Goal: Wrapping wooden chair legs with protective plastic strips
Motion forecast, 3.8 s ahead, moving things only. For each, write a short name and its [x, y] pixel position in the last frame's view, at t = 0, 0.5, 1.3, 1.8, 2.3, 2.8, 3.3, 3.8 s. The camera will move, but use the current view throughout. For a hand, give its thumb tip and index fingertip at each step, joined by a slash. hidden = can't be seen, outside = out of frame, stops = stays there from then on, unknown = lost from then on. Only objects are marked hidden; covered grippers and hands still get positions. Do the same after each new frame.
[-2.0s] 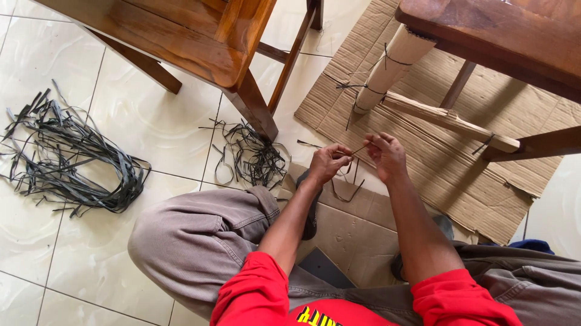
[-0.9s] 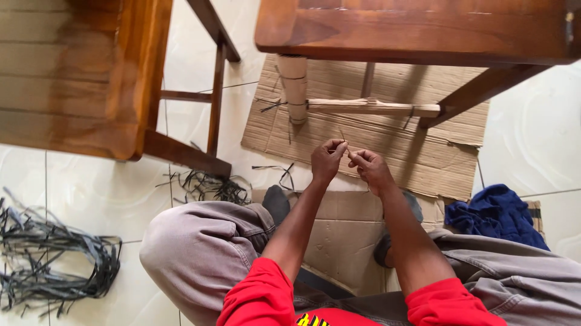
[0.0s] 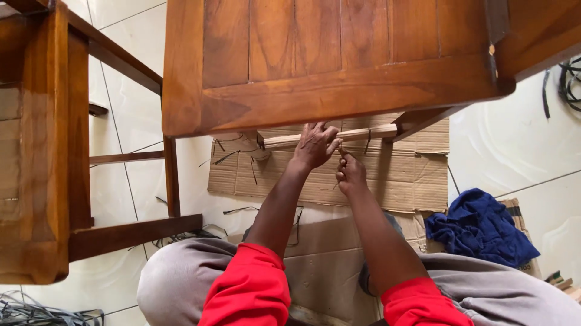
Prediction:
thin black plastic strip: [341, 150] [335, 144] [337, 141] [339, 133] [339, 132] [343, 141] [337, 142] [335, 143]
left hand: [336, 143]/[334, 138] [333, 136]/[330, 140] [342, 129]/[327, 141] [337, 134]/[336, 132] [333, 136]/[334, 135] [334, 130]/[330, 135] stops
right hand: [341, 150]/[344, 152] [337, 143]/[340, 146] [339, 147]/[338, 147] [344, 132]/[345, 137] [351, 122]/[352, 125] [353, 146]/[348, 149] [332, 148]/[336, 142] [336, 152]/[341, 142]

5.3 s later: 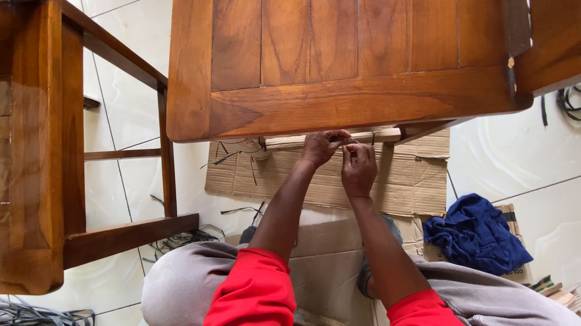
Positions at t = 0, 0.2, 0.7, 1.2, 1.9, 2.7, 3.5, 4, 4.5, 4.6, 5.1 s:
left hand: [347, 141]/[348, 137] [346, 142]/[348, 139] [344, 145]/[347, 142] [344, 143]/[346, 140] [345, 144]/[346, 140] [344, 135]/[340, 135] [346, 134]/[340, 127] [347, 139]/[343, 132] [343, 138]/[340, 130] [344, 138]/[340, 130] [346, 139]/[344, 135]
right hand: [344, 147]/[348, 148] [346, 147]/[348, 148] [351, 143]/[361, 141] [349, 144]/[351, 142] [349, 144]/[349, 142] [348, 144]/[347, 141] [345, 145]/[349, 146] [346, 149]/[347, 149] [346, 149]/[346, 148] [347, 149]/[348, 148] [350, 145]/[350, 143]

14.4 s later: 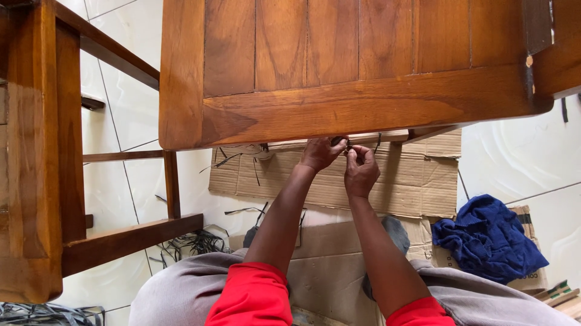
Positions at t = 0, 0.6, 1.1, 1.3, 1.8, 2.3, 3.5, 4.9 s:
thin black plastic strip: [262, 212] [262, 212] [262, 212] [262, 212] [262, 212] [262, 212] [288, 218] [310, 192]
left hand: [349, 142]/[341, 143] [349, 143]/[341, 144] [352, 143]/[344, 142] [351, 145]/[345, 142] [349, 139]/[347, 136] [311, 160]/[313, 157] [278, 227]/[280, 223] [309, 193]/[308, 191]
right hand: [353, 151]/[353, 148] [353, 153]/[353, 150] [353, 155]/[353, 151] [352, 155]/[352, 151] [354, 159]/[355, 152] [347, 181]/[346, 176] [295, 214]/[296, 210] [315, 196]/[312, 190]

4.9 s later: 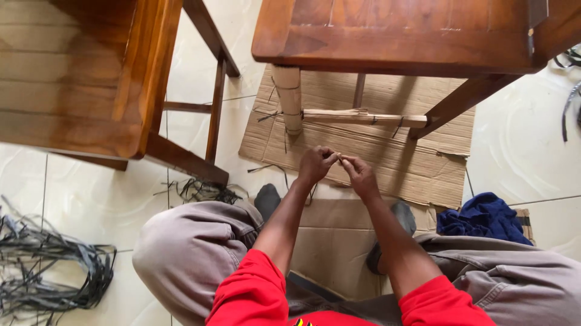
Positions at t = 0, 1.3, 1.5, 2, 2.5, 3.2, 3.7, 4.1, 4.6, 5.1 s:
thin black plastic strip: [339, 158] [350, 146] [346, 152] [336, 151] [332, 154] [343, 165] [335, 162] [337, 160] [351, 172] [340, 145]
left hand: [338, 156]/[336, 157] [350, 145]/[351, 144] [342, 144]/[344, 143] [331, 139]/[329, 139] [321, 134]/[319, 135] [344, 158]/[343, 156] [334, 146]/[329, 147] [340, 147]/[335, 147] [329, 124]/[333, 111] [334, 114]/[334, 110]
right hand: [343, 161]/[340, 157] [354, 147]/[346, 153] [350, 146]/[342, 157] [343, 154]/[341, 163] [341, 159]/[338, 170] [339, 163]/[341, 163] [337, 163]/[335, 169] [338, 158]/[336, 157] [350, 158]/[350, 165] [341, 126]/[342, 126]

